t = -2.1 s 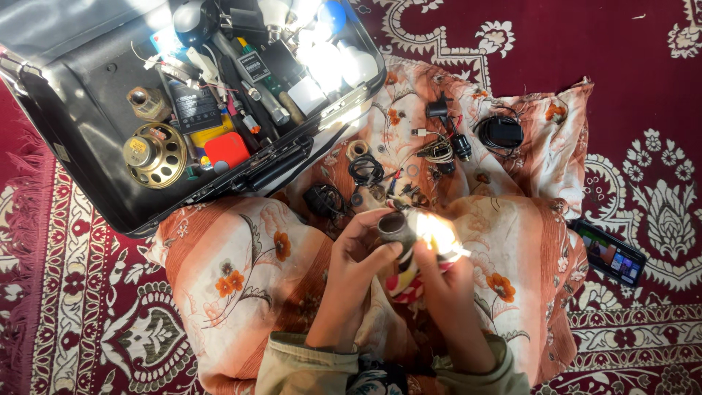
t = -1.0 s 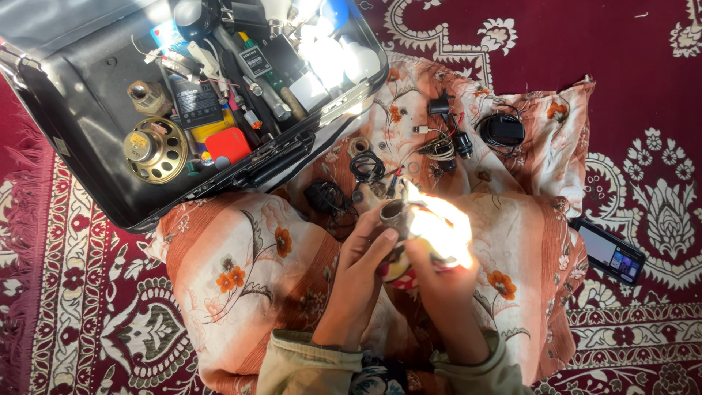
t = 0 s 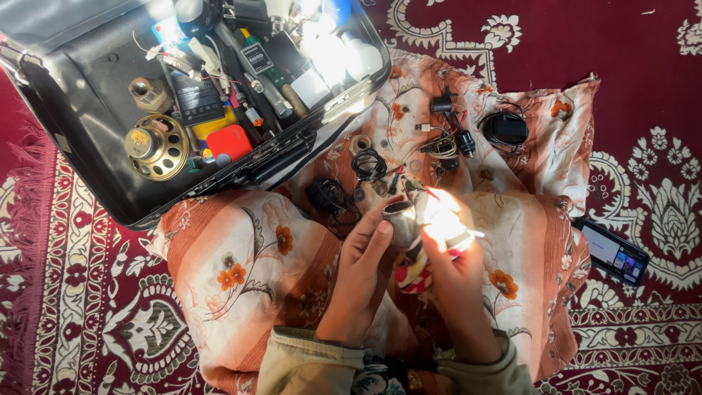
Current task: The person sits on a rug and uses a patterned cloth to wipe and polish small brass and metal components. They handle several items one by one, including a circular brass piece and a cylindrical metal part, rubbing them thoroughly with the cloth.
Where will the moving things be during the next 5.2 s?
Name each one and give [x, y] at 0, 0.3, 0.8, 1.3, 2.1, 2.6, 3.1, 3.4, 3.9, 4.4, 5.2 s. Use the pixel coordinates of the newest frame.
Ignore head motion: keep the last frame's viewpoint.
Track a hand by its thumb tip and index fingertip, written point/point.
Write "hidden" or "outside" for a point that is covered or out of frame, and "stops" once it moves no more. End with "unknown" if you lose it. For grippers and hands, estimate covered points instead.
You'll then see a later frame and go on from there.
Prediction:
cylindrical metal fitting: [400, 219] [399, 218] [402, 219] [397, 218] [392, 216] [369, 206] [383, 209] [391, 210] [387, 212] [393, 230] [389, 221]
red, yellow and white patterned cloth: [426, 257] [443, 252] [430, 258] [426, 249] [420, 258] [415, 252] [407, 267] [426, 264] [438, 279] [434, 263] [428, 273]
left hand: [387, 224]/[399, 200] [383, 219]/[387, 208] [389, 223]/[397, 204] [393, 232]/[398, 208] [372, 218]/[382, 199] [354, 213]/[372, 207] [373, 217]/[373, 197] [383, 219]/[382, 188] [373, 219]/[383, 190] [382, 229]/[390, 215] [381, 226]/[366, 196]
right hand: [425, 234]/[422, 216] [440, 232]/[452, 199] [424, 234]/[421, 212] [418, 242]/[424, 220] [416, 231]/[411, 217] [410, 265]/[409, 240] [400, 255]/[398, 238] [424, 244]/[417, 232] [451, 235]/[430, 232] [444, 264]/[451, 234] [434, 236]/[413, 242]

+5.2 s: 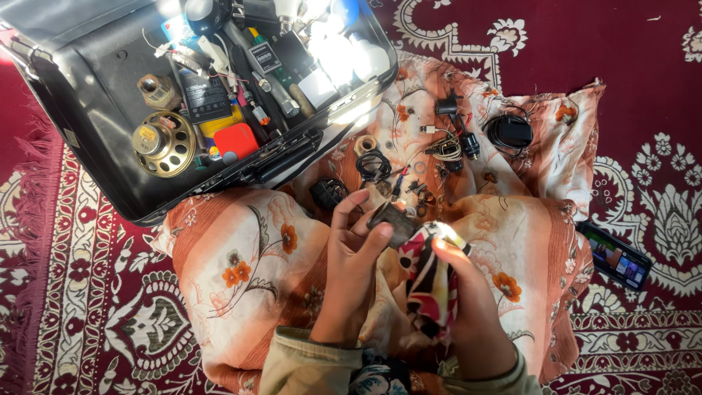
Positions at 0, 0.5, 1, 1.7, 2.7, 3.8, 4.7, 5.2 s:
cylindrical metal fitting: [393, 224] [385, 220] [402, 223] [407, 218] [382, 215] [407, 226] [414, 227] [394, 217]
red, yellow and white patterned cloth: [431, 276] [427, 250] [420, 259] [423, 257] [417, 255] [430, 258] [427, 263] [415, 254]
left hand: [385, 229]/[370, 198] [369, 219]/[381, 201] [398, 235]/[393, 209] [405, 236]/[403, 209] [367, 216]/[382, 211] [407, 247]/[405, 216] [407, 242]/[402, 214] [392, 226]/[387, 208]
right hand: [438, 239]/[416, 245] [431, 247]/[455, 215] [429, 236]/[419, 220] [429, 230]/[421, 217] [404, 265]/[418, 237] [422, 261]/[434, 228] [442, 237]/[440, 209] [419, 243]/[420, 219]

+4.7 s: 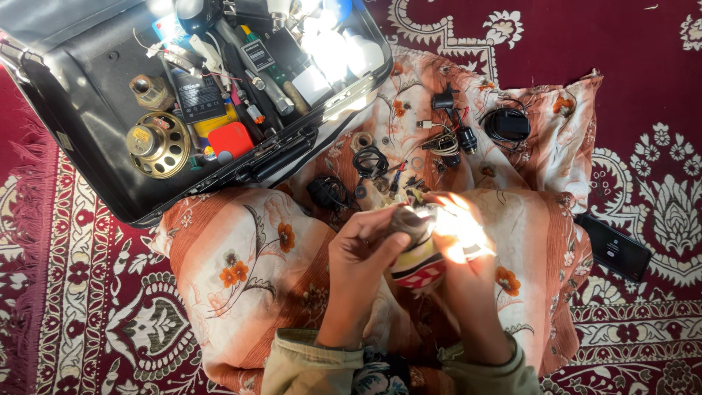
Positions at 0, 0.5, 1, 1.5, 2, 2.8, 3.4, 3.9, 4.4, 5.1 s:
cylindrical metal fitting: [410, 223] [390, 213] [402, 212] [396, 213] [391, 212] [397, 209] [391, 208] [382, 205] [388, 210] [405, 215]
red, yellow and white patterned cloth: [424, 258] [412, 249] [418, 251] [414, 252] [414, 250] [426, 229] [417, 238] [421, 244] [421, 249] [436, 258]
left hand: [403, 237]/[398, 209] [388, 222]/[383, 204] [391, 220]/[396, 199] [393, 224]/[400, 199] [389, 229]/[385, 201] [394, 230]/[389, 197] [394, 226]/[393, 200] [377, 217]/[380, 201] [392, 226]/[370, 199] [413, 238]/[394, 195]
right hand: [439, 232]/[436, 203] [415, 239]/[416, 214] [424, 232]/[416, 229] [416, 237]/[424, 209] [417, 221]/[414, 206] [430, 216]/[430, 203] [415, 232]/[413, 206] [419, 238]/[419, 215] [419, 236]/[414, 231] [443, 216]/[425, 220]

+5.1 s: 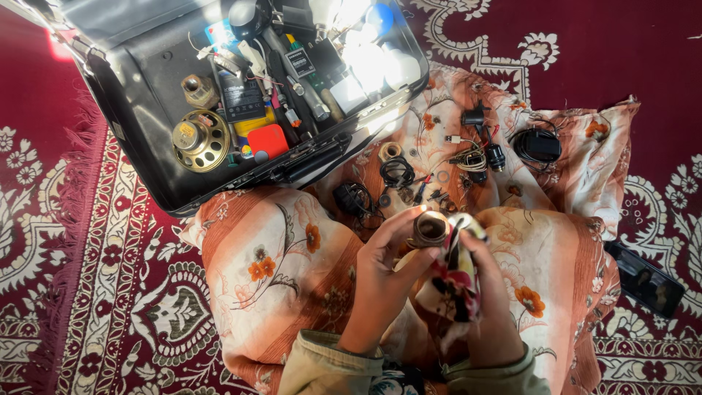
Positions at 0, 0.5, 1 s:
cylindrical metal fitting: [430, 229] [417, 244] [419, 233]
red, yellow and white patterned cloth: [456, 274] [437, 257] [449, 264]
right hand: [467, 233]/[447, 236] [423, 258]/[427, 236] [446, 251]/[447, 224]

